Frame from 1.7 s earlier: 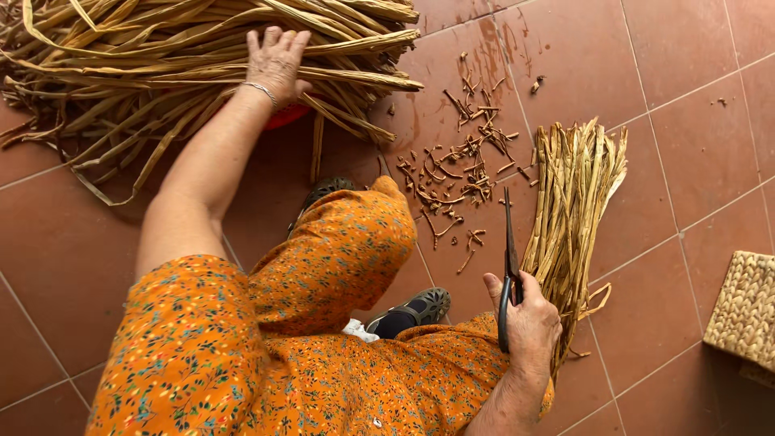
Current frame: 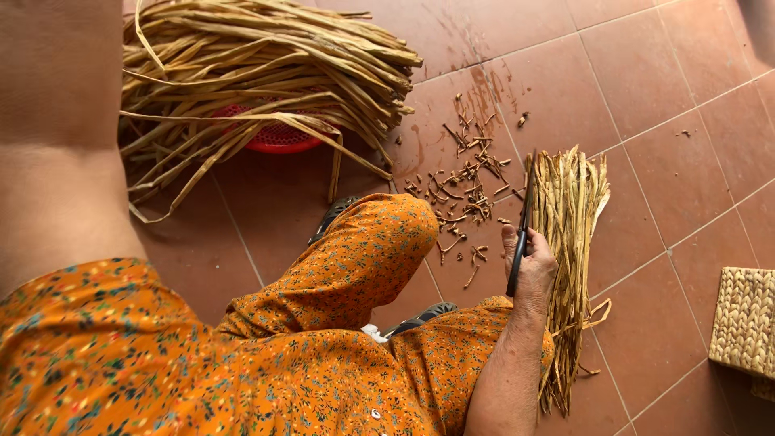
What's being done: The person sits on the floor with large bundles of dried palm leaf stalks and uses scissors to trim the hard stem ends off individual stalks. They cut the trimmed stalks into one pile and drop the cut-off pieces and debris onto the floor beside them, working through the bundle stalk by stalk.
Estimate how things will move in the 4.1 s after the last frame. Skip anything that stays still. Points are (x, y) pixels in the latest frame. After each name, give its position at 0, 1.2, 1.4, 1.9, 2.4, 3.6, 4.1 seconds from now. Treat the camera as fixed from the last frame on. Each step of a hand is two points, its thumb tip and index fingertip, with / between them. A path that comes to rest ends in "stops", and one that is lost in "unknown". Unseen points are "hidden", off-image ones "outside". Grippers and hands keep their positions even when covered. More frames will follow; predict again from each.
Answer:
large black scissors: (523, 230) (567, 218) (553, 227) (508, 225) (520, 238) (525, 242) (547, 244)
small bunch of dried stalks: hidden (518, 231) (509, 235) (481, 213) (474, 212) (469, 215) (460, 218)
left hand: outside/(322, 1) (496, 265)/(501, 232) (523, 202)/(522, 185) (514, 175)/(517, 171) (518, 190)/(513, 188) (517, 196)/(513, 194) (514, 209)/(509, 199)
right hand: (508, 228)/(518, 233) (532, 222)/(541, 218) (511, 233)/(517, 224) (486, 233)/(489, 222) (526, 259)/(503, 228) (525, 263)/(501, 231) (545, 263)/(511, 241)

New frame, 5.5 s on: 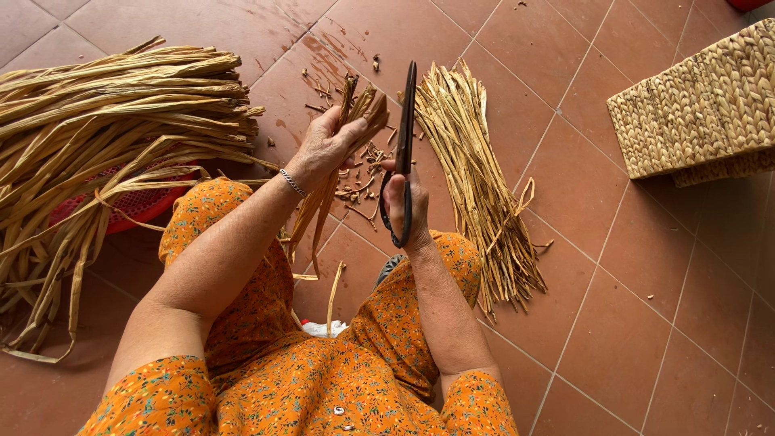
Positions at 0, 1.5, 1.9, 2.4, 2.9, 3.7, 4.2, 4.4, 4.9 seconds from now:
large black scissors: (403, 157) (382, 162) (383, 165) (389, 157) (428, 153) (442, 157) (437, 152) (437, 152) (486, 164)
small bunch of dried stalks: (327, 176) (324, 177) (320, 190) (324, 186) (349, 194) (340, 198) (352, 204) (354, 205) (383, 185)
left hand: (357, 120)/(357, 126) (351, 111)/(351, 108) (357, 118)/(359, 104) (356, 117)/(359, 108) (376, 148)/(381, 142) (373, 160)/(382, 148) (386, 163)/(394, 139) (392, 171)/(402, 142) (389, 182)/(387, 183)
right hand: (395, 176)/(381, 168) (385, 179)/(372, 171) (379, 181)/(377, 170) (385, 179)/(378, 181) (387, 164)/(405, 153) (406, 159)/(426, 152) (398, 162)/(416, 152) (390, 164)/(411, 153) (441, 157)/(459, 152)

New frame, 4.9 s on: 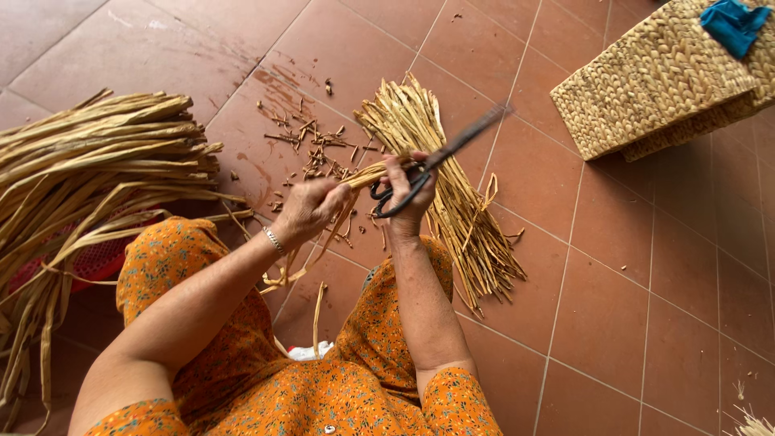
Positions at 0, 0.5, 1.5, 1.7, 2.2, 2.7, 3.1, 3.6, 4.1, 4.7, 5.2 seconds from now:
large black scissors: (434, 161) (391, 192) (363, 300) (357, 304) (356, 242) (355, 161) (345, 151) (329, 145) (323, 140) (340, 147) (340, 153)
small bunch of dried stalks: (343, 196) (305, 168) (269, 177) (254, 170) (230, 172) (242, 190) (242, 190) (244, 194) (240, 193) (248, 191) (251, 193)
left hand: (348, 192)/(348, 194) (291, 124)/(307, 135) (179, 51)/(197, 56) (169, 47)/(189, 51) (232, 73)/(242, 72) (277, 105)/(278, 113) (272, 106)/(278, 111) (269, 105)/(277, 105) (266, 104)/(273, 104) (269, 112)/(276, 115) (275, 126)/(273, 126)
right hand: (391, 161)/(408, 154) (362, 226)/(371, 209) (377, 328)/(371, 307) (367, 332)/(365, 311) (349, 260)/(352, 241) (344, 179)/(353, 155) (334, 169)/(346, 148) (319, 167)/(334, 144) (315, 163)/(330, 140) (332, 163)/(340, 148) (338, 164)/(339, 155)

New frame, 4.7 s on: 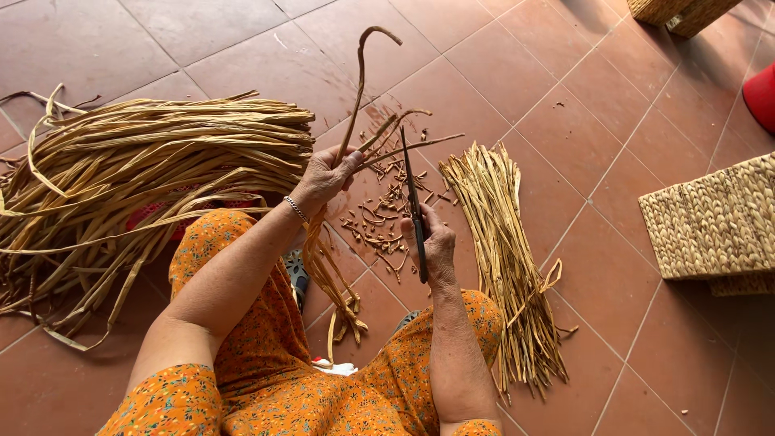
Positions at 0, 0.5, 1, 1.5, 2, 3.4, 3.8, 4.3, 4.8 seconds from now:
large black scissors: (414, 206) (412, 211) (412, 214) (406, 218) (420, 211) (443, 207) (481, 212) (581, 279) (632, 357)
small bunch of dried stalks: (315, 220) (313, 223) (311, 229) (310, 221) (308, 228) (360, 237) (388, 237) (431, 258) (467, 289)
left hand: (359, 155)/(364, 159) (360, 169)/(358, 168) (362, 178)/(360, 176) (344, 156)/(346, 156) (353, 167)/(355, 173) (400, 222)/(415, 205) (398, 254)/(402, 242) (366, 275)/(368, 265) (364, 276)/(376, 264)
right hand: (403, 219)/(413, 205) (407, 222)/(409, 211) (406, 225)/(405, 218) (408, 229)/(392, 226) (417, 222)/(401, 224) (406, 211)/(423, 206) (444, 212)/(457, 206) (544, 255)/(557, 256) (599, 321)/(613, 327)

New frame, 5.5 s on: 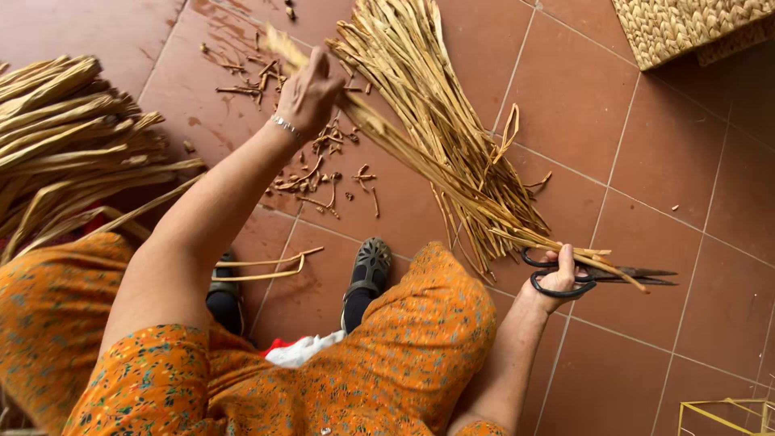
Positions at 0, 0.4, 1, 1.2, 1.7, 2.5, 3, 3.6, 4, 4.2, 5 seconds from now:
large black scissors: (593, 274) (545, 224) (531, 230) (525, 241) (487, 100) (269, 116) (223, 120) (308, 145) (256, 173) (261, 151) (257, 165)
small bunch of dried stalks: (430, 167) (463, 116) (472, 106) (472, 106) hidden hidden hidden hidden hidden hidden hidden
small bunch of dried stalks: hidden hidden hidden hidden hidden (14, 249) (106, 95) (276, 173) (198, 169) (167, 180) (175, 206)
left hand: (341, 84)/(339, 85) (372, 78)/(382, 74) (150, 214)/(147, 205) (84, 266)/(77, 254) (45, 235)/(36, 219) (57, 186)/(39, 175) (121, 118)/(75, 60) (264, 151)/(252, 94) (183, 114)/(195, 91) (160, 103)/(178, 98) (167, 122)/(196, 133)
right hand: (572, 248)/(572, 252) (534, 200)/(538, 207) (545, 205)/(528, 225) (533, 213)/(518, 228) (467, 102)/(469, 97) (255, 141)/(258, 125) (203, 144)/(215, 125) (256, 194)/(280, 150) (229, 209)/(246, 172) (255, 185)/(256, 156) (252, 194)/(253, 161)

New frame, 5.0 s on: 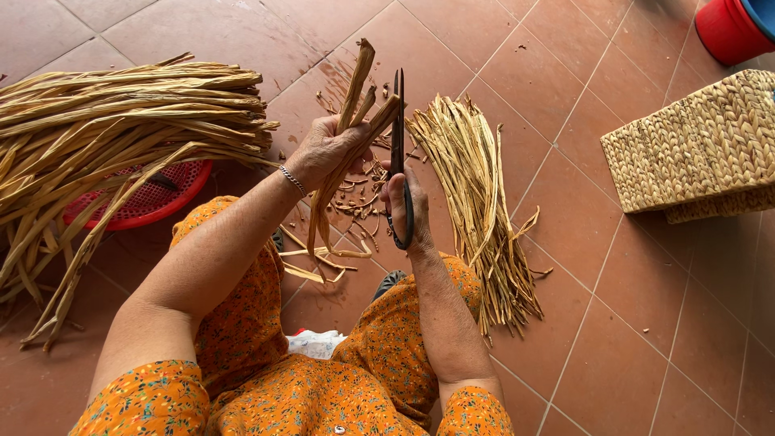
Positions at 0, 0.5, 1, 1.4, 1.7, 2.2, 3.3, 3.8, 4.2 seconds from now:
large black scissors: (397, 163) (406, 165) (385, 170) (385, 170) (386, 171) (408, 162) (419, 168) (428, 157) (446, 158)
small bunch of dried stalks: (335, 172) (331, 172) (328, 170) (325, 176) (329, 175) (323, 175) (317, 172) (353, 187) (362, 195)
left hand: (364, 123)/(369, 135) (362, 123)/(356, 113) (352, 107)/(360, 115) (364, 128)/(368, 133) (360, 121)/(362, 130) (362, 132)/(367, 135) (364, 147)/(369, 150) (381, 149)/(390, 150) (388, 164)/(398, 149)
right hand: (398, 175)/(385, 164) (396, 178)/(388, 178) (379, 184)/(377, 171) (382, 183)/(377, 175) (383, 185)/(376, 185) (409, 177)/(389, 169) (411, 181)/(399, 184) (387, 165)/(401, 154) (404, 163)/(417, 154)

